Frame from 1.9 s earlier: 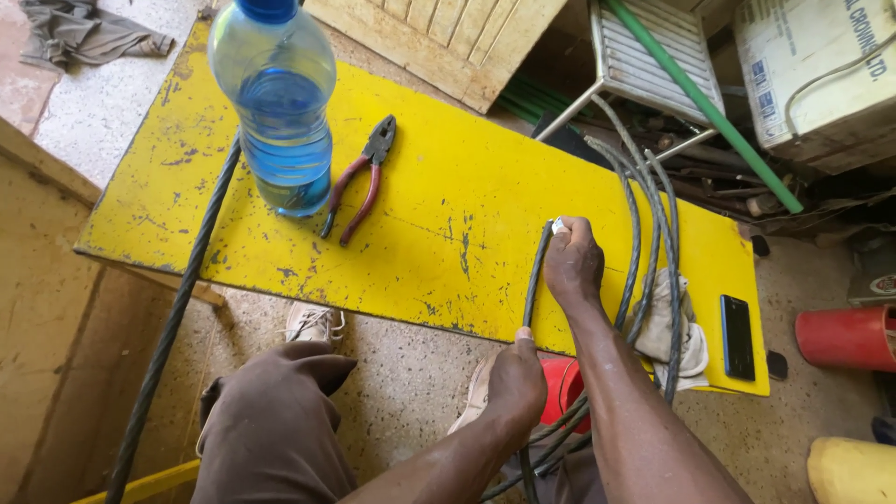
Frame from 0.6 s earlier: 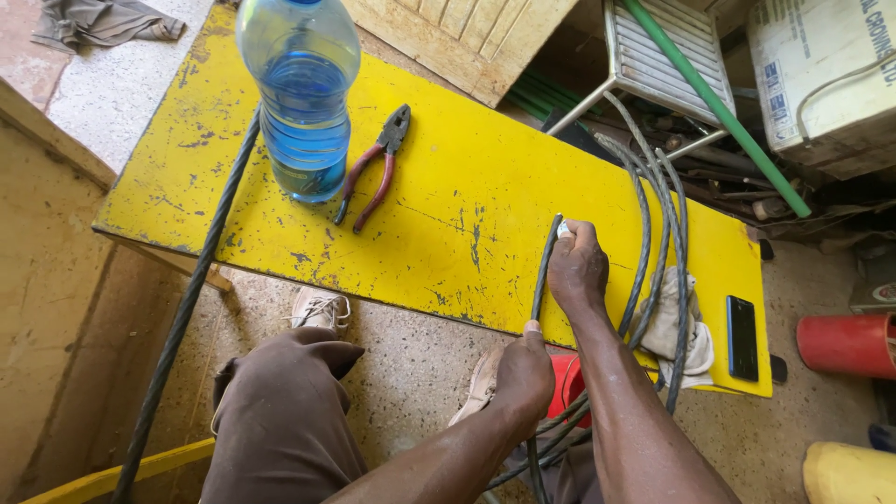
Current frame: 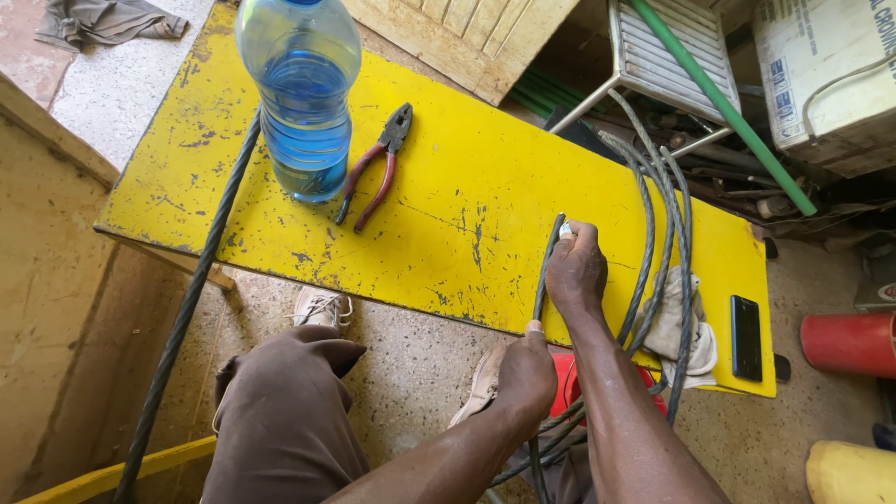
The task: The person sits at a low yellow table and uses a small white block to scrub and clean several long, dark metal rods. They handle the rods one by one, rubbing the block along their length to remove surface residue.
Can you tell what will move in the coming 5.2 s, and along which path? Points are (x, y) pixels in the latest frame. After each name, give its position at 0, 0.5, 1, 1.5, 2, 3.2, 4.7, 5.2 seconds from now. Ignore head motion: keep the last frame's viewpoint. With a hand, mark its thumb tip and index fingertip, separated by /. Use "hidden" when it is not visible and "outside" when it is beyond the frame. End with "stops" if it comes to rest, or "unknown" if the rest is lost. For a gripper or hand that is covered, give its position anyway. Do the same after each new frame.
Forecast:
small white block: (566, 232) (564, 237) (554, 267) (572, 238) (571, 236) (561, 252) (557, 279) (553, 292)
right hand: (569, 235)/(572, 225) (567, 242)/(569, 232) (560, 272)/(556, 258) (580, 242)/(576, 231) (577, 241)/(576, 230) (564, 256)/(564, 245) (559, 286)/(561, 272) (556, 297)/(556, 283)

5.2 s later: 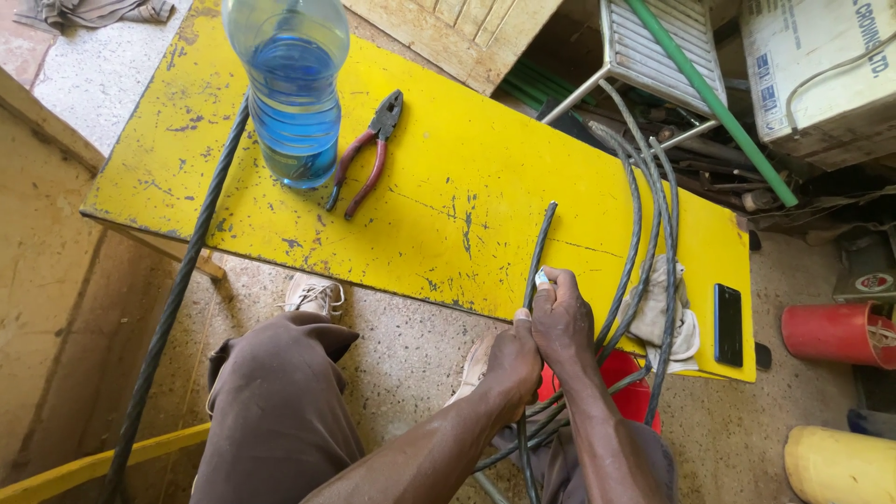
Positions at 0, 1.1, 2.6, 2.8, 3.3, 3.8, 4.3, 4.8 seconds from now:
small white block: (542, 279) (535, 275) (549, 251) (548, 259) (546, 274) (545, 295) (546, 310) (543, 312)
long dark twisted metal rod: (525, 459) (519, 451) (546, 431) (546, 433) (545, 434) (541, 441) (539, 440) (539, 430)
left hand: (517, 308)/(546, 351) (512, 386)/(533, 419) (525, 339)/(546, 360) (524, 339)/(546, 360) (522, 341)/(542, 357) (524, 341)/(545, 354) (524, 344)/(546, 357) (526, 345)/(545, 369)
right hand: (544, 284)/(545, 270) (539, 280)/(540, 263) (553, 254)/(553, 241) (551, 263)/(552, 249) (550, 281)/(550, 267) (547, 298)/(548, 284) (547, 315)/(547, 300) (548, 320)/(543, 303)

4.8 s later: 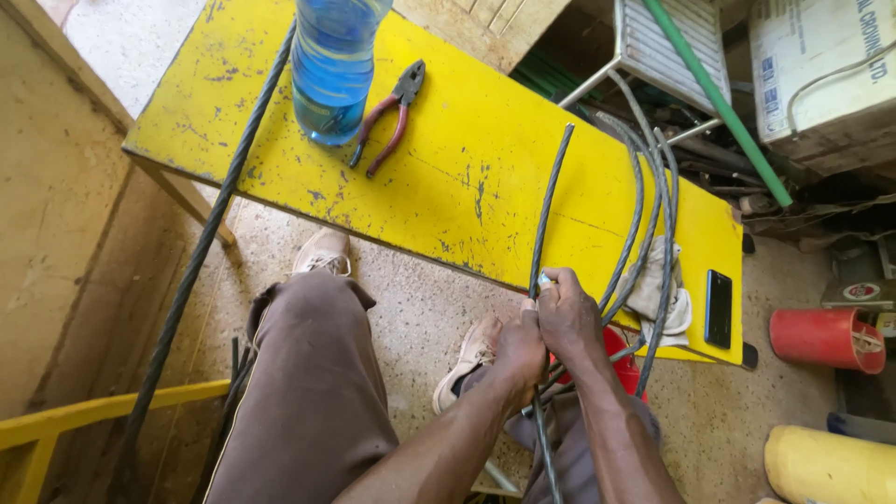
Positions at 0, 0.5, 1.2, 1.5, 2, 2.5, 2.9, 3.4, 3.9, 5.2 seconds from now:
small white block: (545, 280) (547, 262) (550, 189) (549, 191) (546, 196) (545, 215) (543, 232) (541, 249) (545, 248) (536, 274)
long dark twisted metal rod: (535, 389) (540, 362) (535, 292) (536, 286) (534, 286) (532, 288) (528, 291) (529, 295) (524, 320) (522, 307)
left hand: (527, 310)/(544, 334) (535, 289)/(552, 317) (533, 300)/(551, 316) (536, 301)/(547, 314) (535, 300)/(546, 314) (532, 300)/(548, 319) (537, 299)/(542, 317) (536, 298)/(545, 318) (524, 338)/(537, 356) (515, 348)/(508, 329)
right hand: (550, 286)/(545, 272) (549, 268)/(548, 255) (554, 191)/(555, 182) (552, 194)/(552, 184) (546, 200)/(549, 188) (546, 221)/(549, 207) (548, 241)/(545, 225) (545, 257)/(541, 242) (551, 251)/(547, 246) (539, 277)/(537, 266)

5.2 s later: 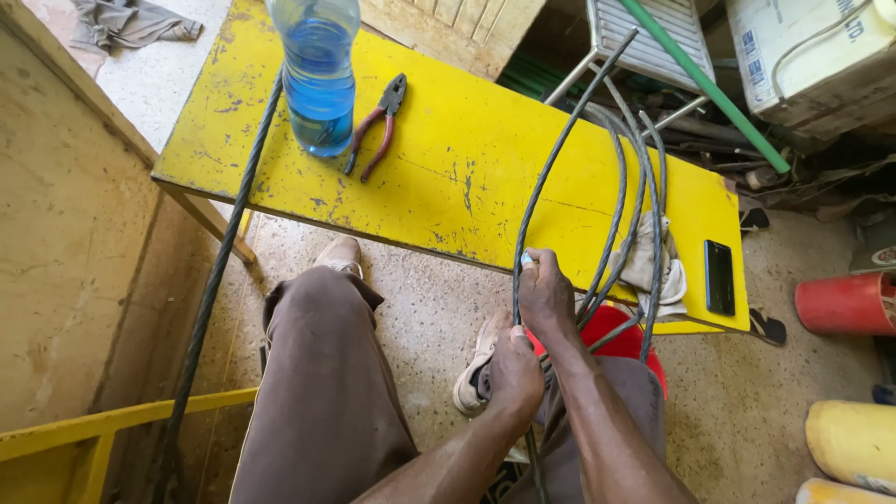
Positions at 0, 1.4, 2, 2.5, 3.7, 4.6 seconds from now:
small white block: (528, 259) (527, 300) (526, 295) (533, 239) (542, 238) (541, 272)
long dark twisted metal rod: (517, 290) (516, 282) (518, 264) (523, 227) (529, 221) (531, 225)
left hand: (513, 328)/(507, 313) (516, 323)/(523, 335) (507, 331)/(503, 318) (523, 333)/(535, 362) (529, 309)/(544, 337) (531, 310)/(546, 338)
right hand: (530, 261)/(529, 252) (530, 308)/(525, 292) (528, 299)/(527, 291) (537, 240)/(536, 233) (546, 241)/(543, 232) (545, 276)/(542, 263)

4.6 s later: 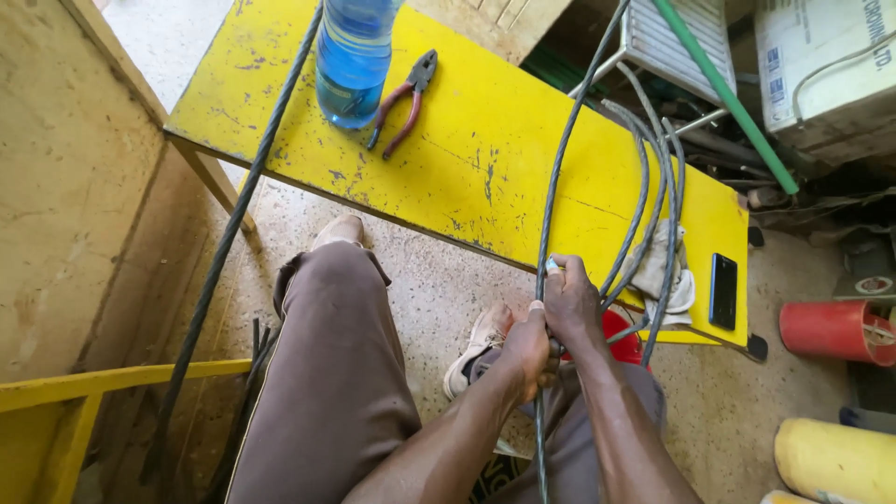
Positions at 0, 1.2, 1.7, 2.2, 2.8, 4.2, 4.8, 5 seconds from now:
small white block: (552, 266) (548, 269) (549, 282) (555, 285) (565, 247) (566, 268) (565, 290) (563, 298)
long dark twisted metal rod: (547, 217) (541, 212) (544, 209) (553, 200) (563, 185) (561, 167) stops
left hand: (539, 303)/(552, 332) (527, 341)/(549, 364) (536, 343)/(545, 373) (545, 335)/(546, 359) (544, 319)/(552, 343) (539, 358)/(538, 395) stops
right hand: (556, 270)/(553, 257) (553, 272)/(550, 263) (553, 286)/(552, 276) (562, 286)/(556, 279) (572, 252)/(566, 242) (569, 274)/(568, 261) (567, 295)/(565, 284) (565, 303)/(563, 294)

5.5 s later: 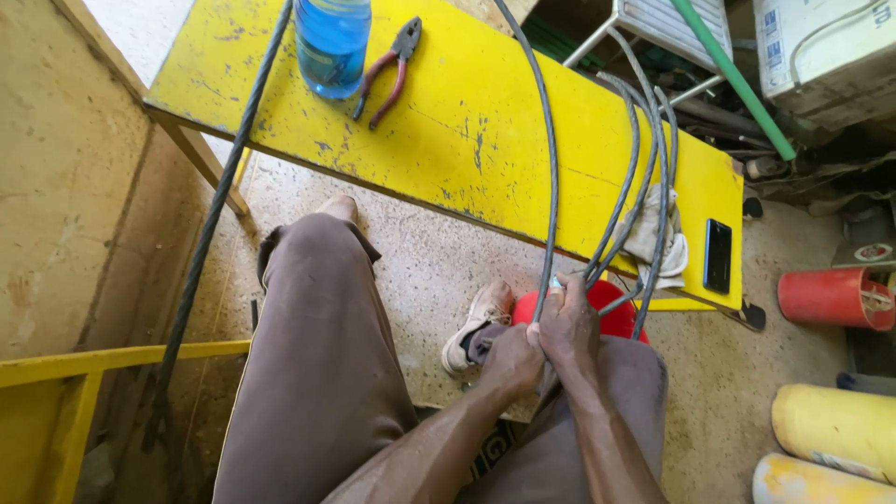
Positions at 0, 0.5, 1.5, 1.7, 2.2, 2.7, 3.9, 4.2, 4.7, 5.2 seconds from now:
small white block: (556, 283) (558, 224) (557, 205) (557, 207) (552, 229) (550, 243) (558, 224) stops
long dark twisted metal rod: (550, 134) (552, 101) (549, 93) (549, 91) (549, 88) (549, 88) (561, 88) (561, 90) (556, 80) (553, 84)
left hand: (543, 329)/(543, 353) (536, 266)/(548, 282) (528, 271)/(537, 288) (529, 271)/(537, 288) (527, 271)/(533, 289) (529, 271)/(536, 288) (547, 257)/(549, 270) (541, 272)/(529, 278) (573, 171)/(578, 142) (571, 170)/(577, 140)
right hand: (556, 290)/(556, 276) (565, 229)/(561, 219) (563, 211)/(560, 200) (561, 214)/(559, 201) (557, 235)/(557, 223) (553, 247)/(552, 236) (563, 231)/(559, 219) stops

